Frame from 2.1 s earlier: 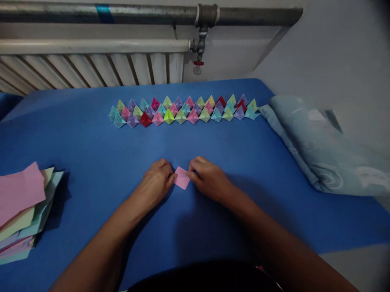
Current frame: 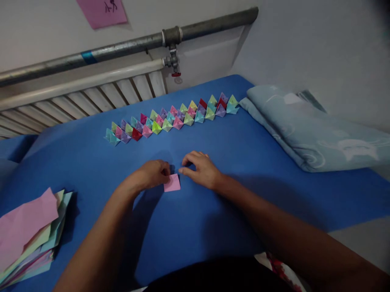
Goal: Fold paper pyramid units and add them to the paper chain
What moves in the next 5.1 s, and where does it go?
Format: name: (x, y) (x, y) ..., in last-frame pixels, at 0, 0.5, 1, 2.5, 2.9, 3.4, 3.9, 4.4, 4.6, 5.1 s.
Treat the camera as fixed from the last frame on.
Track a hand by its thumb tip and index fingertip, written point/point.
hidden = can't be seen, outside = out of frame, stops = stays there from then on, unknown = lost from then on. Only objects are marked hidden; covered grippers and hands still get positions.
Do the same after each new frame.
small pink folded paper: (172, 183) (172, 161) (174, 163) (177, 174) stops
left hand: (167, 179)/(168, 179) (172, 163)/(166, 165) (172, 164)/(168, 166) (171, 178)/(176, 174) (173, 177)/(177, 173) (170, 172)/(175, 168) (171, 172)/(175, 168) (167, 177)/(177, 169) (168, 183)/(176, 171) (167, 189)/(177, 175)
right hand: (180, 169)/(183, 167) (172, 164)/(177, 165) (175, 164)/(177, 167) (184, 177)/(182, 178) (183, 173)/(185, 178) (185, 172)/(187, 176) (184, 173)/(181, 172) (186, 173)/(180, 173) (188, 176)/(179, 172) (197, 181)/(184, 174)

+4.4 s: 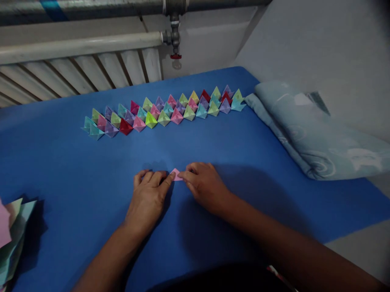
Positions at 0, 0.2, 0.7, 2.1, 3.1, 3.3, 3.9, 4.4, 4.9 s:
small pink folded paper: (176, 175) (175, 173) (176, 175) (168, 161) (165, 168) (162, 168) (163, 170) (168, 172) (171, 178)
left hand: (164, 183)/(175, 172) (165, 190)/(174, 174) (164, 197)/(176, 179) (165, 164)/(169, 165) (162, 166)/(162, 162) (159, 167)/(158, 162) (163, 175)/(159, 160) (173, 179)/(171, 186) (174, 183)/(174, 193)
right hand: (186, 177)/(179, 176) (188, 180)/(177, 175) (199, 187)/(184, 178) (179, 146)/(177, 145) (168, 161)/(162, 162) (168, 163)/(160, 161) (172, 161)/(166, 163) (167, 166)/(171, 171) (168, 169)/(175, 179)

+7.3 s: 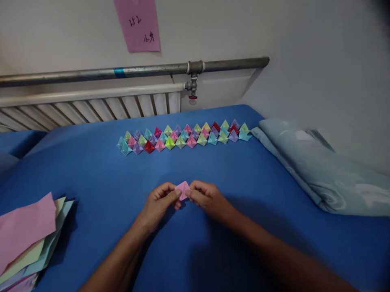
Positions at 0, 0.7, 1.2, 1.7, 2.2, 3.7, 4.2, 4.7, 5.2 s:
small pink folded paper: (183, 191) (183, 194) (181, 199) (181, 201) (183, 196) (187, 198) stops
left hand: (183, 190)/(181, 196) (184, 189)/(182, 195) (183, 191)/(181, 200) (183, 192)/(180, 200) (181, 192)/(181, 194) (183, 200)/(187, 199) (184, 196)/(184, 197) (184, 193)/(183, 199) (182, 191)/(182, 199)
right hand: (186, 191)/(195, 199) (185, 196)/(190, 203) (184, 200)/(189, 206) (183, 201)/(187, 208) (184, 197)/(186, 192) (194, 201)/(193, 204) (193, 197)/(194, 201) (190, 192)/(195, 198) (191, 193)/(195, 197)

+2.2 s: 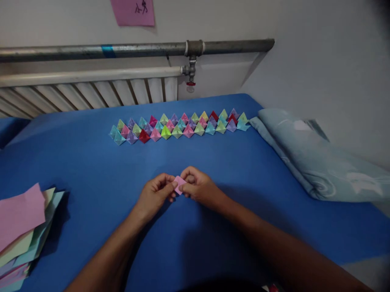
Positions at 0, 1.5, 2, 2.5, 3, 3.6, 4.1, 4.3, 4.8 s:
left hand: (177, 181)/(177, 184) (179, 189)/(183, 189) (180, 186)/(180, 187) (180, 182)/(178, 188) (178, 180)/(177, 188) (177, 182)/(177, 189) (175, 183)/(174, 187) (175, 182)/(174, 187) (181, 190)/(186, 180)
right hand: (180, 186)/(182, 181) (190, 190)/(189, 193) (188, 186)/(190, 190) (186, 181)/(191, 187) (187, 183)/(191, 186) (191, 189)/(181, 183) (191, 189)/(180, 183) (191, 188)/(181, 184) (195, 188)/(183, 184)

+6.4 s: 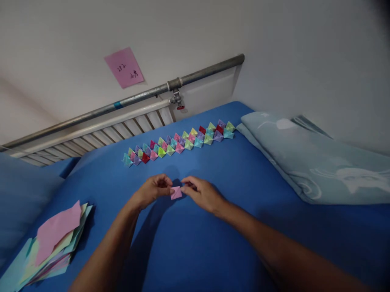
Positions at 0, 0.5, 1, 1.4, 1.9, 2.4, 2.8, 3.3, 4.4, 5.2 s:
small pink folded paper: (176, 192) (184, 181) (180, 185) (177, 185) (174, 187) (178, 186) (179, 191) stops
left hand: (176, 191)/(172, 188) (182, 180)/(175, 180) (179, 179)/(178, 181) (179, 186)/(176, 186) (171, 185)/(173, 186) (173, 186)/(176, 189) (176, 195)/(179, 190) (175, 191)/(178, 190) (177, 187)/(175, 191) (170, 201)/(179, 190)
right hand: (183, 187)/(180, 184) (183, 184)/(189, 188) (179, 187)/(187, 192) (179, 188)/(184, 192) (172, 189)/(176, 192) (180, 187)/(182, 190) (186, 196)/(181, 191) (183, 189)/(182, 193) (184, 190)/(179, 188) (183, 190)/(179, 188)

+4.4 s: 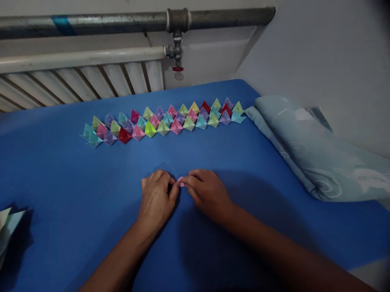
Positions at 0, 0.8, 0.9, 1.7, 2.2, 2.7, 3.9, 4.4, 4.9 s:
small pink folded paper: (181, 182) (181, 183) (180, 182) (180, 182) (179, 182) (182, 183) (178, 183) (175, 186) (178, 191)
left hand: (178, 180)/(175, 186) (169, 201)/(179, 184) (168, 201)/(178, 185) (170, 199)/(181, 182) (174, 192)/(182, 182) (177, 182)/(180, 180) (179, 184)/(178, 179) (175, 186)/(178, 188) (178, 198)/(178, 191)

